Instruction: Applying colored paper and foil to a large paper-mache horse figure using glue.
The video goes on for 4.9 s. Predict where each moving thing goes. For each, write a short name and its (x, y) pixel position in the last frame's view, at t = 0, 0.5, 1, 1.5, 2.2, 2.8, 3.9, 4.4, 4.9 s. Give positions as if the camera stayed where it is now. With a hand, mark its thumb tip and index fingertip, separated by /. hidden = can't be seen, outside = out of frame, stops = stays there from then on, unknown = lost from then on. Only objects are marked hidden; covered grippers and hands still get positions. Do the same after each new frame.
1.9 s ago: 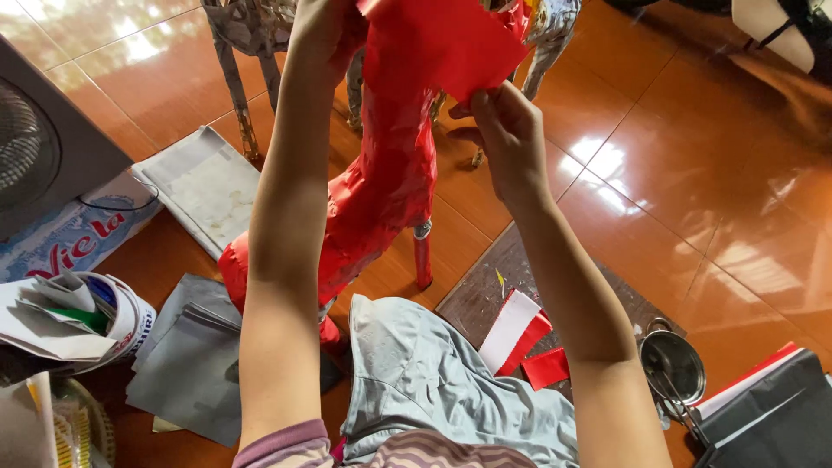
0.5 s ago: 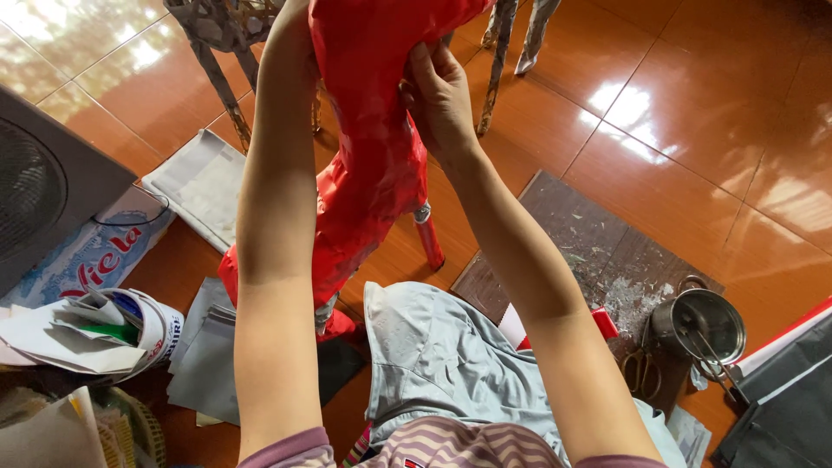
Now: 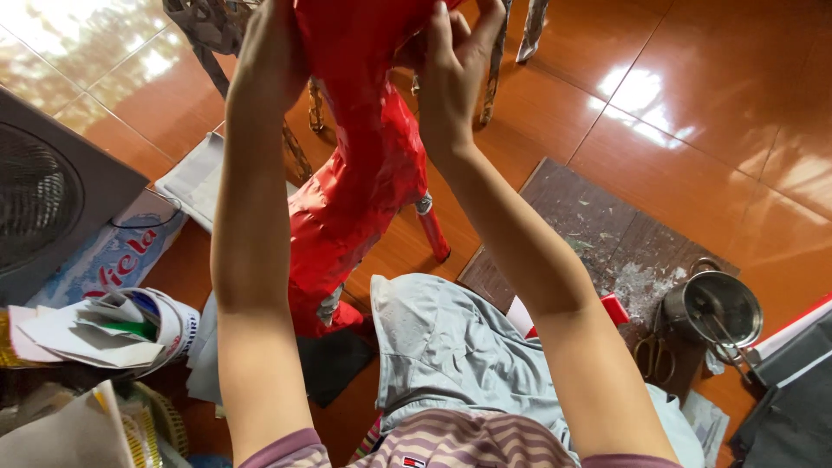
red paper-mache horse figure: (358, 175) (353, 159) (339, 171) (339, 171) (348, 177) (349, 176) (351, 181) (340, 182) (376, 195)
wide red paper piece: (367, 26) (340, 29) (418, 57) (406, 61) (459, 19) outside (414, 9) hidden hidden
left hand: outside outside (265, 90)/(284, 82) (411, 250)/(421, 247) (419, 214)/(415, 214) (423, 212)/(417, 213) (421, 214)/(418, 210) (416, 212)/(410, 206) (451, 213)/(453, 206)
right hand: (437, 8)/outside (440, 10)/(449, 9) (454, 31)/(475, 11) (426, 76)/(421, 70) (492, 17)/outside outside outside (533, 79)/(523, 82) (580, 229)/(569, 215)

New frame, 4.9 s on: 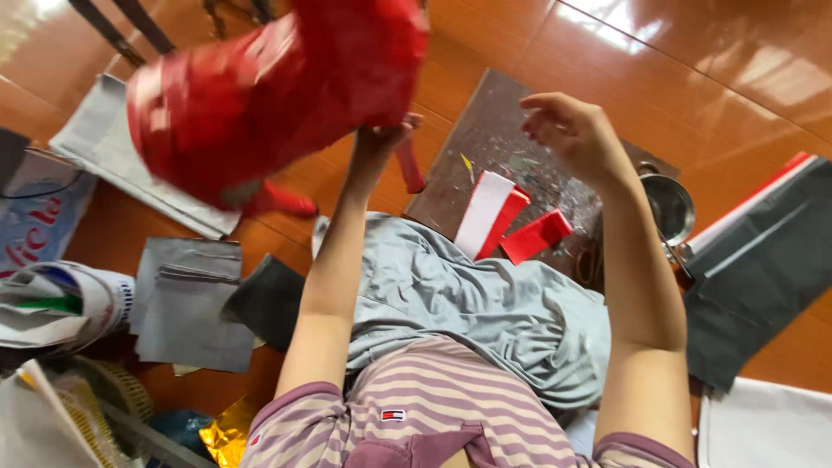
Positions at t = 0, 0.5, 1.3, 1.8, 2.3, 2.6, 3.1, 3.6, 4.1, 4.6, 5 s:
red paper-mache horse figure: (299, 91) (632, 87) (626, 119) (636, 112) (788, 100) (712, 99) (735, 60) stops
thin glue brush: (672, 212) (672, 212) (672, 212) (672, 212) (672, 212) (672, 212) (653, 237) (606, 250) (541, 296) (477, 218) (476, 221)
red paper strip with white back: (482, 213) (482, 213) (482, 213) (482, 213) (482, 213) (482, 213) (482, 213) (482, 213) (461, 213) stops
left hand: (404, 123)/(406, 116) (506, 169)/(517, 133) (482, 159)/(493, 133) (481, 161)/(491, 132) (454, 137)/(459, 124) (432, 130)/(435, 114) (418, 244)/(419, 242) (439, 274)/(430, 272) (445, 261)/(432, 253) (447, 259)/(437, 251) (449, 257)/(451, 253)
right hand: (539, 119)/(527, 105) (558, 164)/(562, 151) (543, 186)/(554, 173) (541, 194)/(552, 177) (570, 161)/(599, 129) (576, 176)/(582, 155) (619, 262)/(618, 257) (596, 262)/(597, 254) (553, 311)/(552, 297) (490, 257)/(487, 249) (482, 260)/(480, 254)

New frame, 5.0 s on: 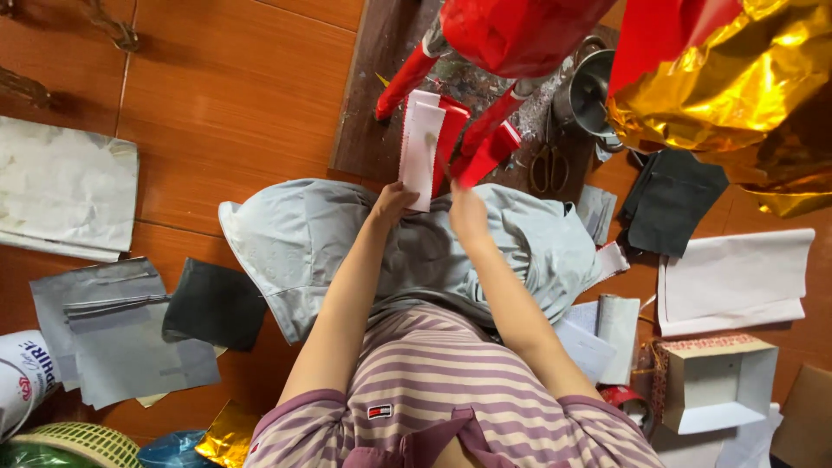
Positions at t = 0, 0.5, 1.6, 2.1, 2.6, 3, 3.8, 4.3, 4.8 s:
red paper-mache horse figure: (559, 39) (559, 39) (559, 39) (559, 39) (559, 39) (559, 39) (559, 39) outside outside
thin glue brush: (442, 162) (464, 238) (757, 232) (757, 232) (757, 232) (757, 232) (757, 232) (757, 232) hidden
red paper strip with white back: (420, 153) (439, 138) (543, 237) outside outside outside hidden hidden hidden
left hand: (419, 190)/(420, 182) (421, 146)/(430, 151) (453, 182)/(458, 158) unknown
right hand: (455, 190)/(452, 183) (469, 250)/(465, 236) (547, 211)/(552, 206) outside outside outside outside outside outside

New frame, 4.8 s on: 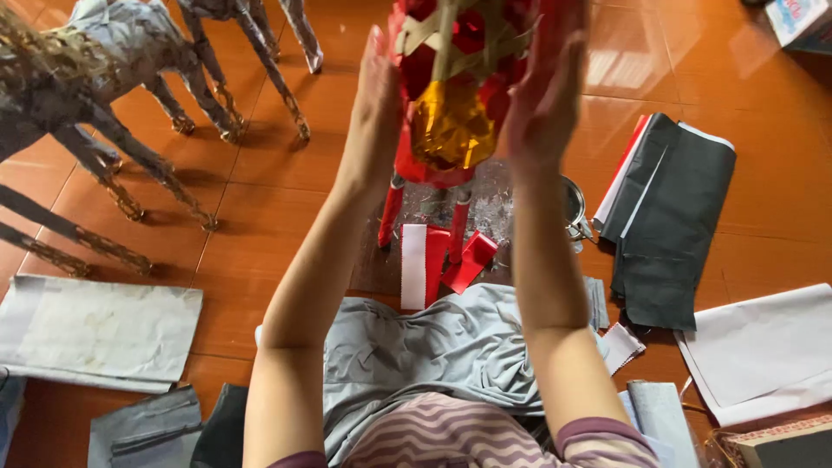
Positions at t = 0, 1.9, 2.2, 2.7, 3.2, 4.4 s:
red paper strip with white back: (413, 266) (413, 266) (413, 266) (413, 266) (410, 287) (400, 280)
left hand: (381, 65)/(370, 27) (349, 18)/outside (388, 26)/(428, 18) (352, 220)/(366, 216) (405, 335)/(386, 333) (405, 330)/(403, 324)

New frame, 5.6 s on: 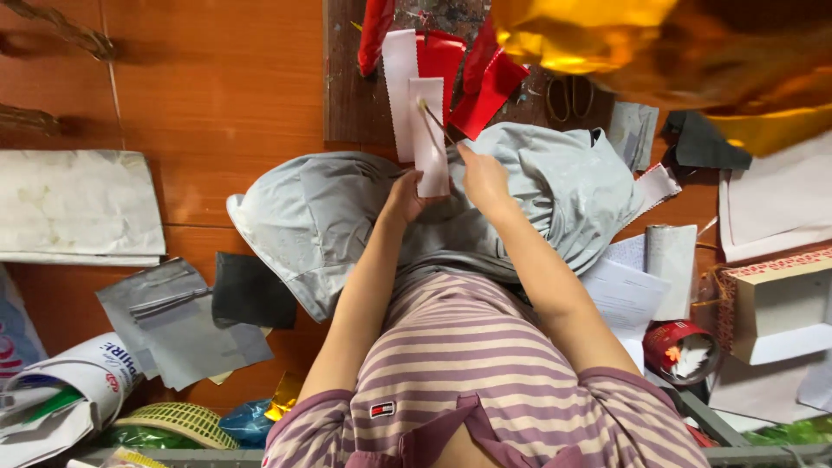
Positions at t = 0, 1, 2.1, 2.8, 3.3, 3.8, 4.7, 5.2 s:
red paper-mache horse figure: (533, 26) (533, 26) (533, 26) (533, 26) (533, 26) (533, 26) (513, 32) (523, 41)
thin glue brush: (439, 126) (710, 116) (710, 116) (710, 116) hidden hidden hidden hidden
red paper strip with white back: (429, 137) (484, 214) hidden hidden hidden hidden hidden hidden
left hand: (422, 172)/(442, 170) (425, 143)/(444, 148) unknown
right hand: (472, 168)/(460, 146) (509, 173)/(507, 148) unknown

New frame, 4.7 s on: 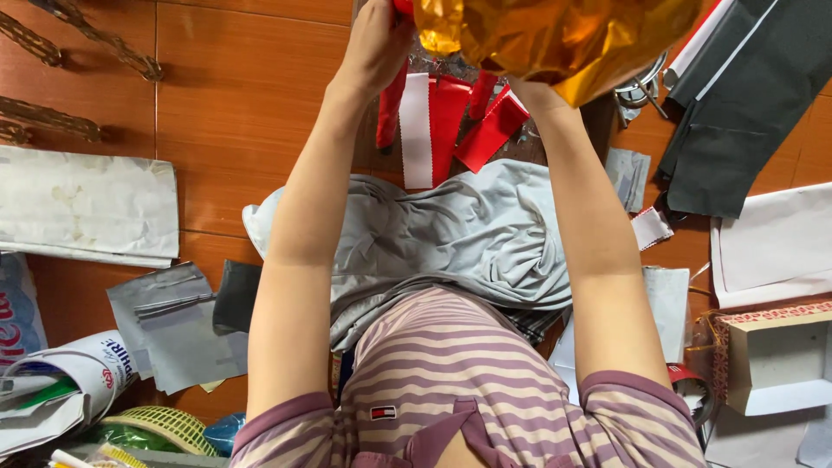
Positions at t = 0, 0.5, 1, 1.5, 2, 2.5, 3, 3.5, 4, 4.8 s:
red paper-mache horse figure: (507, 32) (513, 44) (544, 59) (552, 59) (519, 37) (494, 47) (529, 69) stops
red paper strip with white back: (416, 130) (416, 130) (416, 130) (416, 130) (416, 130) (416, 130) (416, 130) (403, 150) (397, 154) (388, 159)
left hand: (410, 12)/(412, 3) (415, 16)/(419, 7) (426, 25)/(424, 5) (432, 25)/outside (428, 24)/outside (428, 49)/outside (382, 148)/(377, 145) (408, 193)/(396, 199) (403, 196)/(399, 189) (409, 187)/(410, 187)
right hand: (498, 46)/(508, 14) (510, 49)/(525, 24) (511, 48)/(516, 19) (539, 72)/(532, 46) (537, 46)/(525, 24) (527, 54)/(507, 44) (454, 194)/(450, 183) (549, 151)/(546, 145) (597, 173)/(591, 180) (441, 161)/(435, 151)

